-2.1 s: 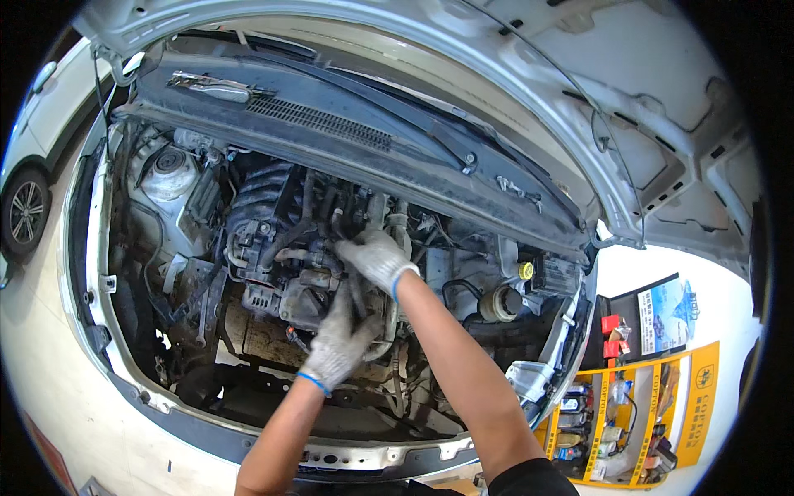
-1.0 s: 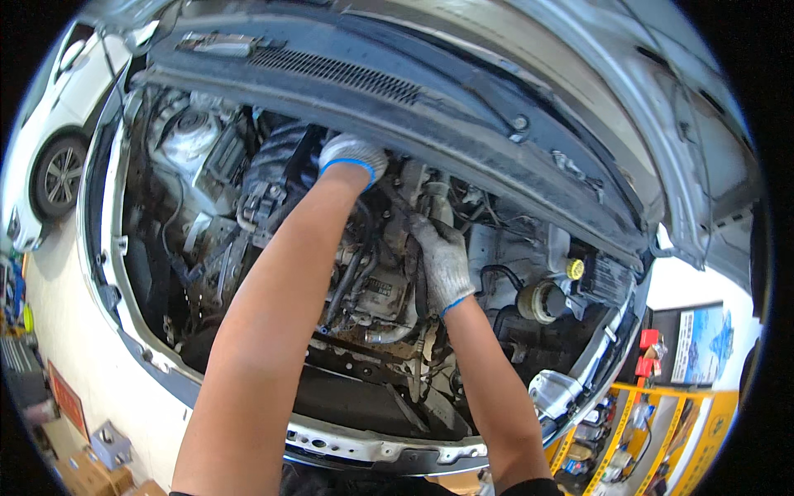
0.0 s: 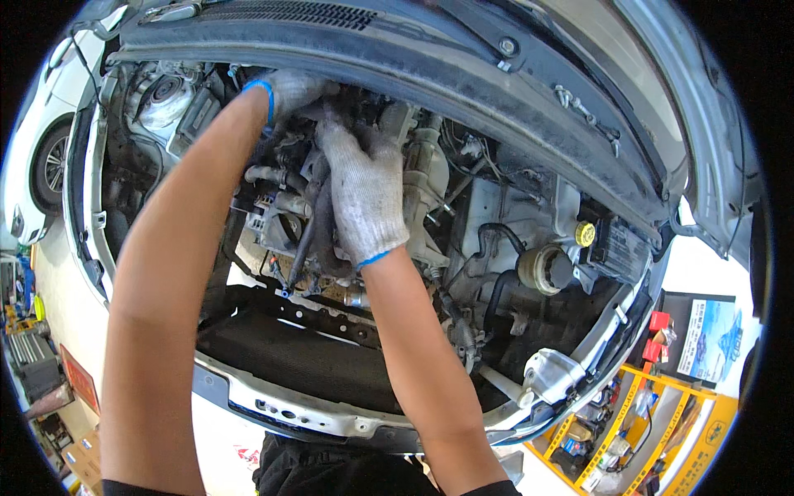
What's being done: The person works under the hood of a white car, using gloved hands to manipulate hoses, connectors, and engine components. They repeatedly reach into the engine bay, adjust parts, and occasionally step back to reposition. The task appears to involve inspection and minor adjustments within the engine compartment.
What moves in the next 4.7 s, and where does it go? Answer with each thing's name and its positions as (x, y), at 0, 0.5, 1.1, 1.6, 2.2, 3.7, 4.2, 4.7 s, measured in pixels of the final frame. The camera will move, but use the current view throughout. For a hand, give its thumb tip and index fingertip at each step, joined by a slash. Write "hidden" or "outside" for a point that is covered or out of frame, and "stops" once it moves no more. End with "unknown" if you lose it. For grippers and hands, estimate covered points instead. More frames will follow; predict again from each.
long gray rubber vacuum hose: (329, 130) (302, 144) (388, 151) (435, 117) (449, 145) (439, 143) (401, 138) (406, 149)
left hand: (335, 83)/(335, 75) (327, 78)/(340, 73) (383, 103)/(391, 94) (354, 105)/(370, 93) (310, 100)/(303, 84) (310, 151)/(295, 123) (302, 119)/(287, 109) (303, 158)/(296, 129)
right hand: (327, 127)/(320, 135) (285, 161)/(303, 161) (390, 195)/(398, 170) (482, 148)/(509, 158) (468, 167)/(484, 173) (399, 159)/(429, 145) (303, 103)/(322, 83) (311, 121)/(313, 111)

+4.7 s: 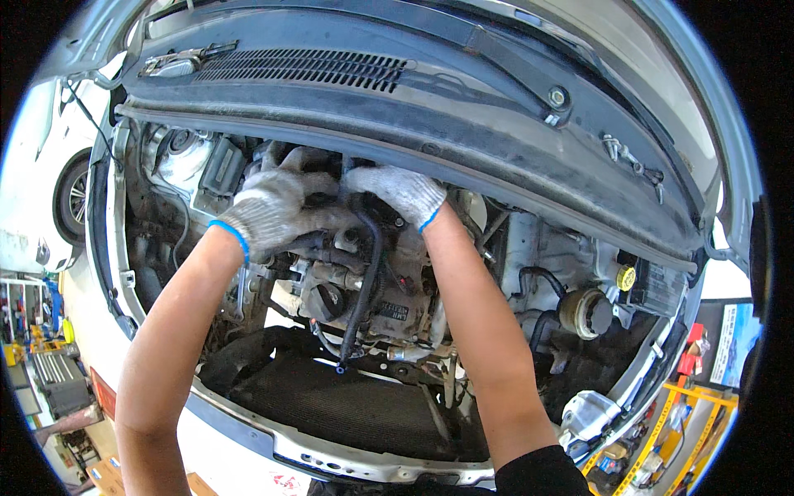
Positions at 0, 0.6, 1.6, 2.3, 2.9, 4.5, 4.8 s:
long gray rubber vacuum hose: (447, 205) (437, 192) hidden hidden hidden (431, 137) (447, 141)
left hand: (338, 224)/(327, 187) (351, 213)/(324, 155) (267, 249)/(254, 217) (326, 260)/(306, 235) (311, 239)/(299, 223) (322, 219)/(309, 201) (322, 226)/(318, 203)
right hand: (343, 181)/(343, 164) (339, 178)/(343, 160) (374, 168)/(383, 147) (394, 176)/(386, 149) (401, 147)/(409, 138) (445, 158)/(449, 146) (442, 154)/(448, 141)

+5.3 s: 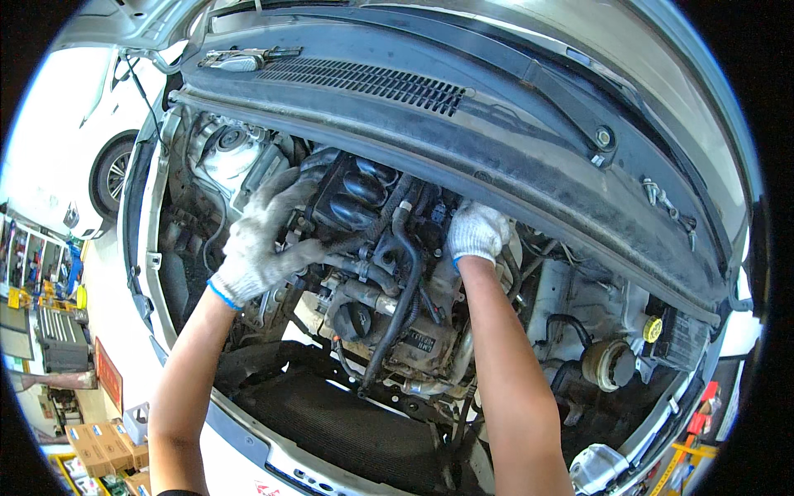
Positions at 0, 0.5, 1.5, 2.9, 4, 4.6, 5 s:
long gray rubber vacuum hose: hidden hidden hidden hidden (513, 183) (510, 197) (561, 230)
left hand: (314, 247)/(303, 183) (343, 246)/(352, 193) (375, 225)/(362, 167) (410, 160)/(393, 140) (411, 147)/(374, 130) (368, 143)/(375, 123) (379, 146)/(352, 117)
right hand: (467, 195)/(477, 186) (447, 196)/(458, 192) (467, 189)/(475, 180) (453, 191)/(461, 188) (557, 239)/(584, 238) (578, 251)/(573, 240) (600, 247)/(593, 242)

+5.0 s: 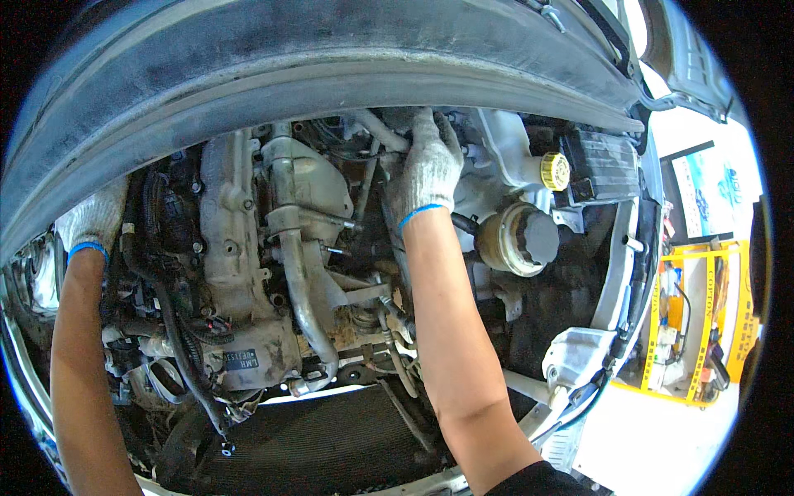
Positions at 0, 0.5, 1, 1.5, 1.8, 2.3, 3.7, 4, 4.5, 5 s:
long gray rubber vacuum hose: (366, 119) (307, 88) (306, 84) (307, 79) (315, 72) (286, 82) (256, 101) (283, 121) (252, 122) (271, 94)
left hand: (123, 168)/(95, 158) (134, 147)/(104, 140) (138, 143)/(113, 145) (134, 145)/(111, 147) (133, 147)/(110, 150) (107, 158)/(120, 118) (129, 134)/(108, 142) (137, 129)/(110, 136) (126, 143)/(128, 122) (123, 136)/(122, 144)
right hand: (429, 110)/(419, 110) (429, 125)/(431, 95) (443, 131)/(441, 102) (443, 128)/(438, 99) (433, 113)/(434, 92) (424, 106)/(387, 109) (230, 105)/(221, 116) (231, 131)/(228, 137) (245, 116)/(227, 113) (252, 94)/(250, 121)

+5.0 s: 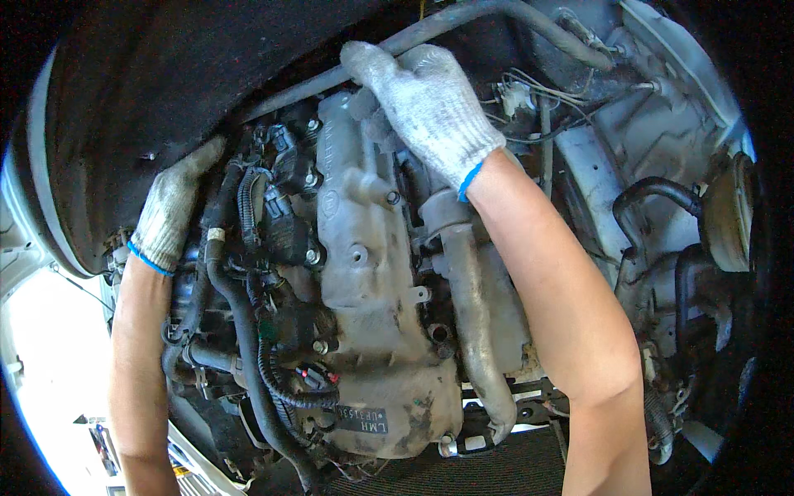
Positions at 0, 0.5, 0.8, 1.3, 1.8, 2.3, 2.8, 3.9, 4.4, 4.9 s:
long gray rubber vacuum hose: (381, 52) (368, 65) (363, 80) (378, 51) (368, 48) (375, 57) (417, 22) (406, 29) (410, 16) outside
left hand: (217, 143)/(227, 154) (218, 148)/(217, 150) (206, 158)/(217, 140) (236, 146)/(234, 158) (240, 146)/(226, 167) (251, 156)/(224, 167) (229, 161)/(238, 159) (220, 159)/(222, 163) (220, 166)/(224, 163) (216, 167)/(221, 165)
right hand: (351, 52)/(371, 96) (347, 36)/(322, 66) (336, 57)/(312, 76) (354, 39)/(345, 82) (335, 54)/(333, 84) (346, 68)/(361, 88) (394, 7)/(399, 40) (382, 31)/(394, 31) (381, 15)/(392, 31) (392, 8)/(391, 12)

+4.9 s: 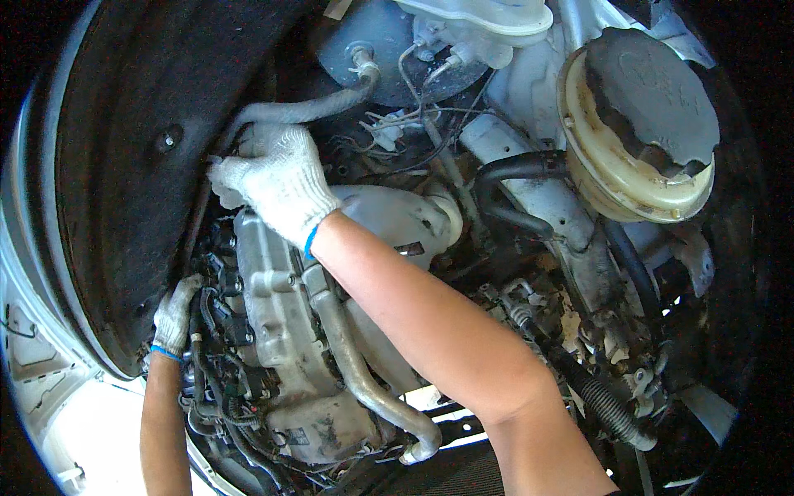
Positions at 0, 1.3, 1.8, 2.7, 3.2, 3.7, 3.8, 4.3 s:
long gray rubber vacuum hose: (227, 136) (229, 141) (233, 138) (232, 133) (235, 149) (235, 149) (235, 149) (218, 196)
left hand: (191, 284)/(197, 279) (191, 283)/(199, 277) (195, 287)/(200, 277) (196, 288)/(200, 278) (192, 284)/(201, 275) (187, 296)/(191, 275) (192, 293)/(195, 271) (189, 274)/(193, 256)
right hand: (215, 166)/(221, 162) (213, 159)/(238, 170) (271, 84)/(254, 124) (226, 129)/(227, 172) (250, 139)/(262, 170) (234, 213)/(253, 206) (222, 225)/(236, 224) (228, 233)/(234, 225)

